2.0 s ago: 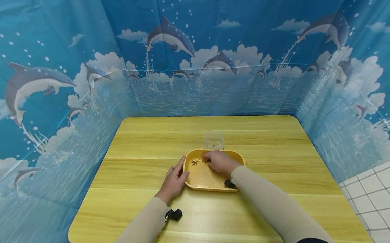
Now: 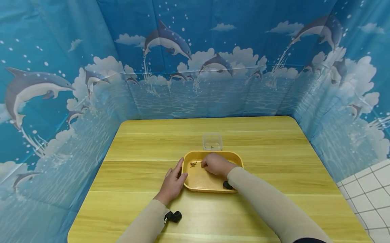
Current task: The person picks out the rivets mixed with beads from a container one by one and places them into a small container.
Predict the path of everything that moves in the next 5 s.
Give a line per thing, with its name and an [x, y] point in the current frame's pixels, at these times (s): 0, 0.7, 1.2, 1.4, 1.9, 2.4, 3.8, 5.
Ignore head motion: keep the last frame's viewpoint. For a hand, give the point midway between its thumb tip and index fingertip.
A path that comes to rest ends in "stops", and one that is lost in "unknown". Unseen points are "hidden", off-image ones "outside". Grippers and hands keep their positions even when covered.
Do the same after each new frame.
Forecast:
small metal rivet: hidden hidden hidden hidden [202, 166] [203, 166] [202, 163] [212, 142]
left hand: [191, 165] [191, 165] [191, 165] [191, 165] [190, 165] [191, 165] [195, 172] [197, 173]
right hand: [209, 168] [210, 168] [210, 170] [210, 169] [210, 170] [209, 169] [210, 166] [219, 143]

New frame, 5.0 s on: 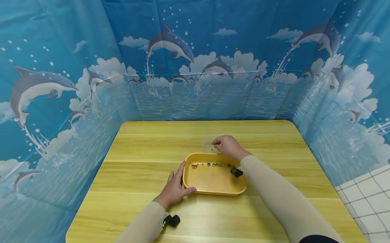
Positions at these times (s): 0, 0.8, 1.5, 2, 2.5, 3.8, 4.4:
right hand: [219, 145] [219, 142] [219, 142] [215, 143] [209, 151] [208, 161] [209, 162]

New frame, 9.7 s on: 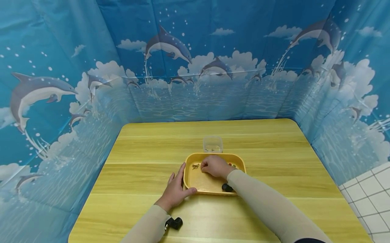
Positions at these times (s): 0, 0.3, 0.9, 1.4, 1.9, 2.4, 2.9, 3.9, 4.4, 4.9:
small metal rivet: [202, 167] [202, 167] [202, 167] [199, 167] [199, 166] [201, 163] [205, 156] [211, 148] [212, 144] [212, 143]
right hand: [208, 171] [207, 170] [208, 170] [207, 170] [207, 167] [209, 164] [211, 158] [217, 148] [219, 145] [220, 144]

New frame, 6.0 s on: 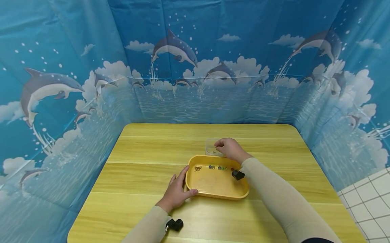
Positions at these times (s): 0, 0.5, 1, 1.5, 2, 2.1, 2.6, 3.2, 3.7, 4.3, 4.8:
right hand: [222, 147] [221, 148] [215, 149] [210, 155] [209, 160] [209, 161] [208, 163] [208, 169] [206, 171] stops

